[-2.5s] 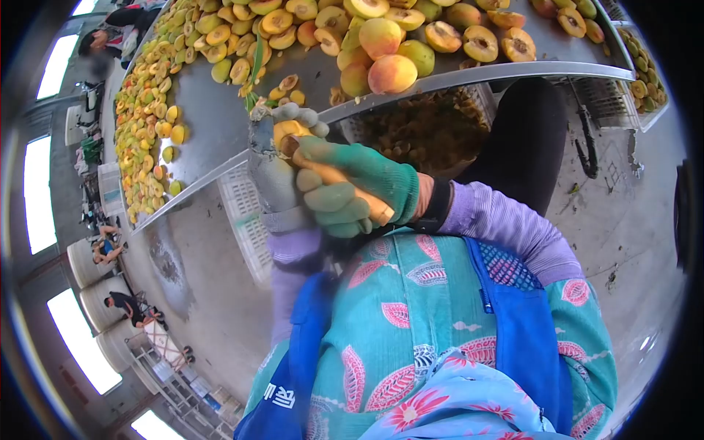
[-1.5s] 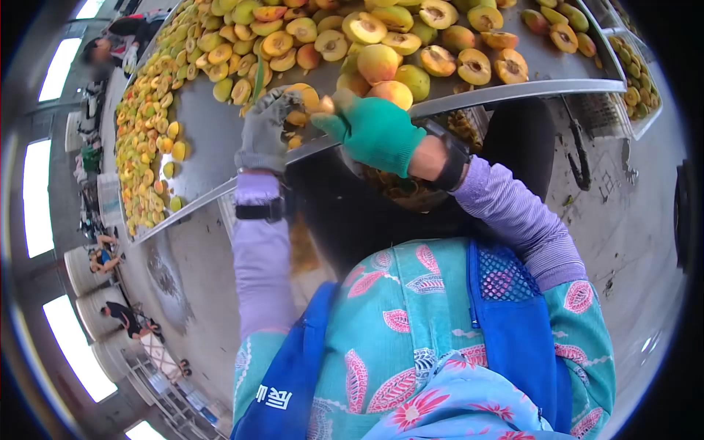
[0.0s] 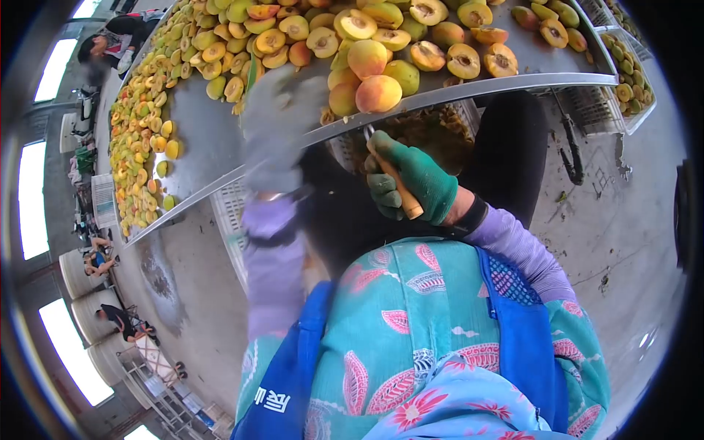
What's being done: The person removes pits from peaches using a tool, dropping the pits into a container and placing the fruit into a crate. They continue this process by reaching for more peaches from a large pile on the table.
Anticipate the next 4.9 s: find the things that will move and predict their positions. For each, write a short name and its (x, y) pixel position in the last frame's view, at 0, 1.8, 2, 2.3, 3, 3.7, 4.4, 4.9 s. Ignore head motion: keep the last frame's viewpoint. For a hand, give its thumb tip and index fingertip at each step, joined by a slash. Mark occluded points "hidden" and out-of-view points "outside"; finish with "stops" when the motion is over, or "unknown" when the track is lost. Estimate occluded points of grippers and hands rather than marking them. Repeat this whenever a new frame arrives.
wooden-handled pitting tool: (394, 176) (397, 137) (355, 135) (353, 142) (344, 150) (296, 161) (316, 94) (313, 106)
yellow peach half: hidden (332, 98) (317, 113) (322, 118) hidden hidden hidden hidden
left hand: (317, 90)/(302, 71) (325, 86)/(326, 83) (283, 100)/(317, 89) (306, 106)/(314, 97) (276, 109)/(291, 109) (274, 90)/(284, 78) (215, 154)/(219, 162) (221, 152)/(222, 162)
right hand: (379, 132)/(376, 162) (382, 100)/(380, 126) (335, 137)/(350, 133) (324, 144)/(340, 139) (317, 142)/(315, 145) (289, 117)/(287, 157) (308, 96)/(311, 106) (297, 107)/(313, 104)

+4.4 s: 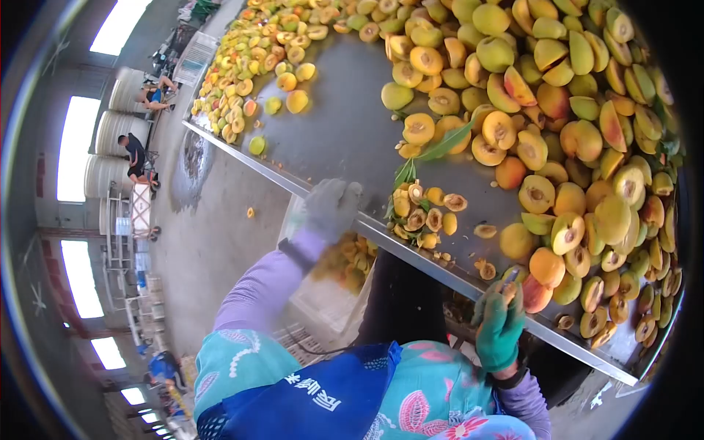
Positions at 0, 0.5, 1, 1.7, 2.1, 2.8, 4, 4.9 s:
wooden-handled pitting tool: (502, 297) (484, 271) (352, 187) (305, 124) hidden hidden (607, 295) (628, 233)
left hand: (352, 185)/(349, 192) (359, 186)/(351, 191) (352, 189)/(346, 192) (250, 249)/(248, 247) (254, 225)/(247, 222) (260, 208)/(263, 205) (339, 187)/(337, 194) (333, 188)/(326, 187)
right hand: (496, 295)/(488, 295) (473, 260)/(484, 259) (334, 189)/(356, 182) (304, 132)/(306, 121) (300, 138)/(303, 129) (296, 143)/(294, 133) (589, 289)/(592, 291) (618, 235)/(609, 230)

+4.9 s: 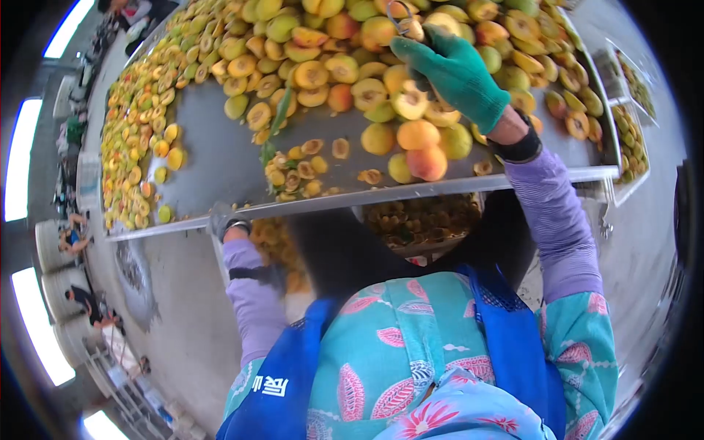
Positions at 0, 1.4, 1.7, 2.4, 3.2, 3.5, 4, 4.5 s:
wooden-handled pitting tool: (418, 40) (384, 232) (391, 237) (413, 260) (395, 219) (390, 234) (402, 270) (439, 205)
yellow peach half: hidden hidden hidden hidden (371, 202) (376, 210) (290, 234) hidden
yellow peach half: (377, 137) (377, 137) (377, 137) (377, 137) (377, 137) (377, 137) (377, 137) (367, 125)
left hand: (230, 205)/(226, 209) (336, 201)/(353, 188) (349, 201)/(366, 191) (267, 230)/(268, 222) (338, 188)/(373, 165) (352, 184)/(377, 180) (289, 213)/(302, 202) (387, 144)/(391, 123)
right hand: (400, 45)/(408, 54) (371, 242)/(386, 228) (371, 241)/(375, 235) (406, 230)/(404, 251) (382, 224)/(389, 209) (377, 239)/(377, 230) (398, 234)/(398, 268) (434, 195)/(422, 208)

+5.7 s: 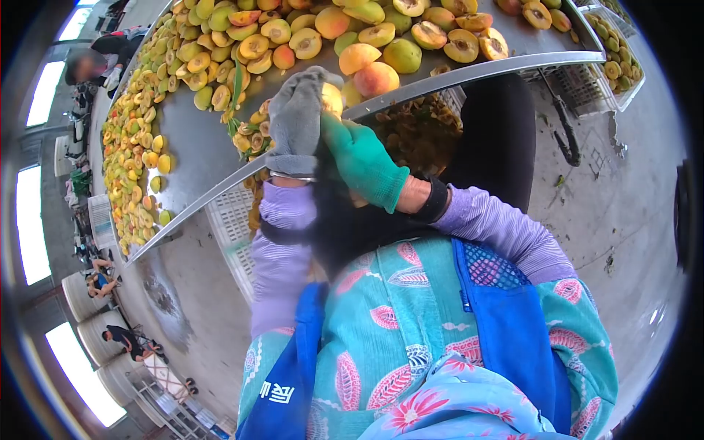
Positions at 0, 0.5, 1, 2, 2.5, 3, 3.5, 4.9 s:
wooden-handled pitting tool: (347, 159) (345, 165) (372, 170) (324, 108) (338, 144) (391, 154) (356, 82) (360, 144)
yellow peach half: (306, 43) (306, 43) (306, 43) (297, 86) (325, 77) hidden hidden hidden
orange peach half: (359, 58) (359, 58) (359, 58) (359, 58) (359, 58) (359, 58) (359, 58) (338, 96)
left hand: (310, 72)/(327, 78) (310, 74)/(326, 78) (242, 123)/(234, 125) (270, 70)/(290, 66) (305, 50)/(324, 57) (238, 151)/(238, 145) (321, 58)/(325, 40) (297, 66)/(316, 52)
right hand: (322, 119)/(319, 140) (311, 117)/(315, 158) (349, 129)/(351, 158) (305, 112)/(320, 112) (313, 93)/(313, 130) (367, 113)/(367, 145) (346, 78)/(354, 94) (333, 121)/(334, 147)

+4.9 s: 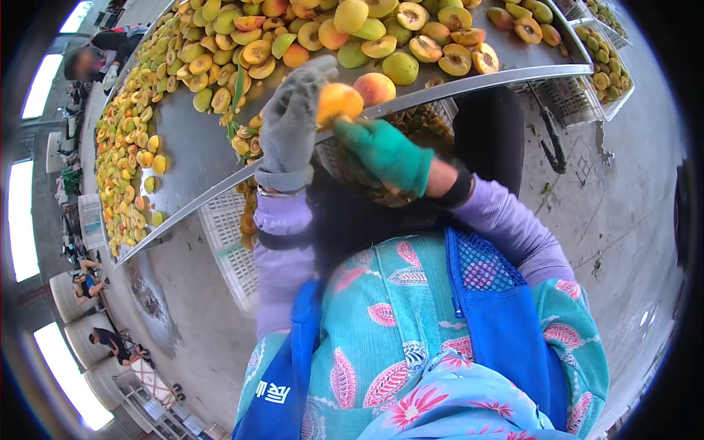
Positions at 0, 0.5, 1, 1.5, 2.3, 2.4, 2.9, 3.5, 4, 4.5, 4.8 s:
wooden-handled pitting tool: (361, 148) (362, 151) (340, 156) (335, 177) outside outside outside outside outside outside outside
left hand: (308, 73)/(324, 61) (313, 78)/(346, 79) (274, 99)/(307, 88) (274, 210)/(256, 202) outside/(195, 3) outside/(202, 3) (249, 28)/(246, 25) (160, 70)/(158, 74) (179, 58)/(171, 62) (218, 59)/(220, 58) (238, 66)/(219, 49)
right hand: (338, 126)/(335, 151) (341, 108)/(340, 143) (336, 117)/(337, 156) (315, 152)/(323, 170) outside outside outside outside outside outside outside

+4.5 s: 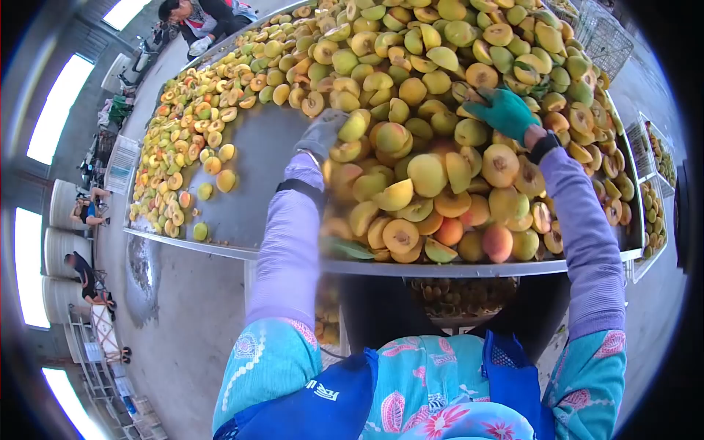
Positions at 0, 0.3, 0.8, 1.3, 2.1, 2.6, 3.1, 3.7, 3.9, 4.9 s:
wooden-handled pitting tool: (475, 99) (519, 115) (573, 223) (541, 214) (514, 242) (449, 304) (457, 309) (485, 322) (477, 315) (460, 332)
yellow peach half: hidden hidden hidden hidden hidden (423, 276) (448, 298) (487, 308) (485, 298) hidden
left hand: (348, 118)/(346, 114) (372, 145)/(356, 110) (279, 108)/(258, 111) (325, 124)/(327, 110) (324, 128)/(318, 114) (415, 272)/(423, 255) (444, 281)/(453, 267) (487, 294)/(492, 278) (488, 276)/(495, 270) (356, 252)/(341, 244)
right hand: (469, 107)/(481, 105) (506, 128)/(521, 130) (560, 225)/(561, 215) (528, 217)/(528, 207) (504, 248)/(505, 252) (441, 319)/(459, 307) (447, 322)/(460, 313) (478, 330)/(473, 320) (470, 322)/(463, 319) (458, 307)/(448, 321)

